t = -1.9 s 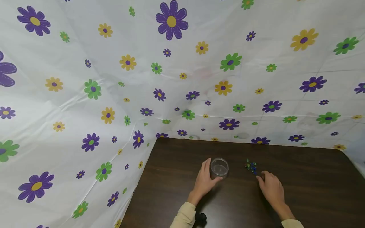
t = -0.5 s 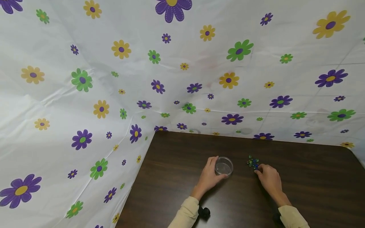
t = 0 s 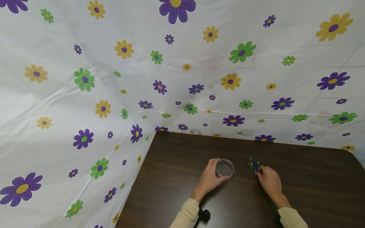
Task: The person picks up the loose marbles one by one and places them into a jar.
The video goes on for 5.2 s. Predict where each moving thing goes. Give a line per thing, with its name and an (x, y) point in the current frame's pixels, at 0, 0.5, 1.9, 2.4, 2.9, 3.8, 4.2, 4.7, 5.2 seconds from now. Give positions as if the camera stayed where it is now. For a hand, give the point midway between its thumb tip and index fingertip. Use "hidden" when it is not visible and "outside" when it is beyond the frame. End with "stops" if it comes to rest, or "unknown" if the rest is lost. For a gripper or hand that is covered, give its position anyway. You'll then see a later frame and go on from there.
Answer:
right hand: (261, 173) (261, 173) (261, 175) (256, 171) (246, 168) (234, 169) stops

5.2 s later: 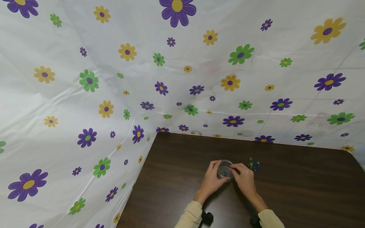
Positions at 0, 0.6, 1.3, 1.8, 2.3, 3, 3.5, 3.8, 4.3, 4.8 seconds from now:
right hand: (233, 169) (233, 169) (234, 169) (238, 169) (245, 170) (253, 171) (255, 170) stops

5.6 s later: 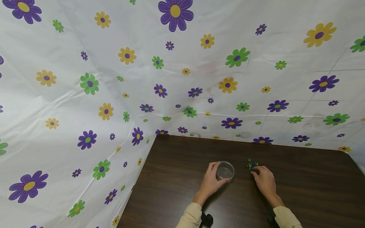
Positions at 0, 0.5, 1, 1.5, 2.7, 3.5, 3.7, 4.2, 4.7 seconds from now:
right hand: (256, 172) (256, 173) (255, 173) (255, 173) (254, 172) (253, 168) (249, 167) (238, 168) (232, 170)

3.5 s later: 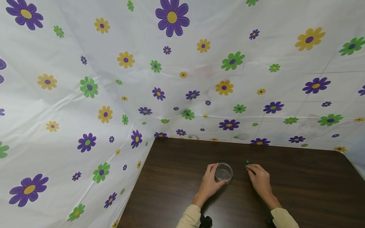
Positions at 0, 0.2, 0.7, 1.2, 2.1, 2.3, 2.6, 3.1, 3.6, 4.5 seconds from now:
right hand: (250, 169) (247, 168) (235, 169) (230, 171) (229, 172) (229, 172) (229, 172) (229, 172) (229, 172) (237, 168)

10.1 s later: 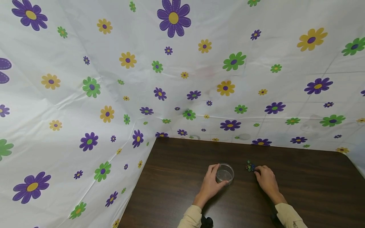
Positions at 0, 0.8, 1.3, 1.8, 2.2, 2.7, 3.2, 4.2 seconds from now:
blue glass marble: hidden hidden hidden (256, 169) (256, 170) (254, 169) (242, 167) (230, 171)
green glass marble: hidden hidden hidden hidden hidden (279, 176) (285, 180) (297, 191)
right hand: (259, 173) (260, 172) (260, 171) (261, 171) (260, 171) (258, 170) (246, 167) (232, 171)

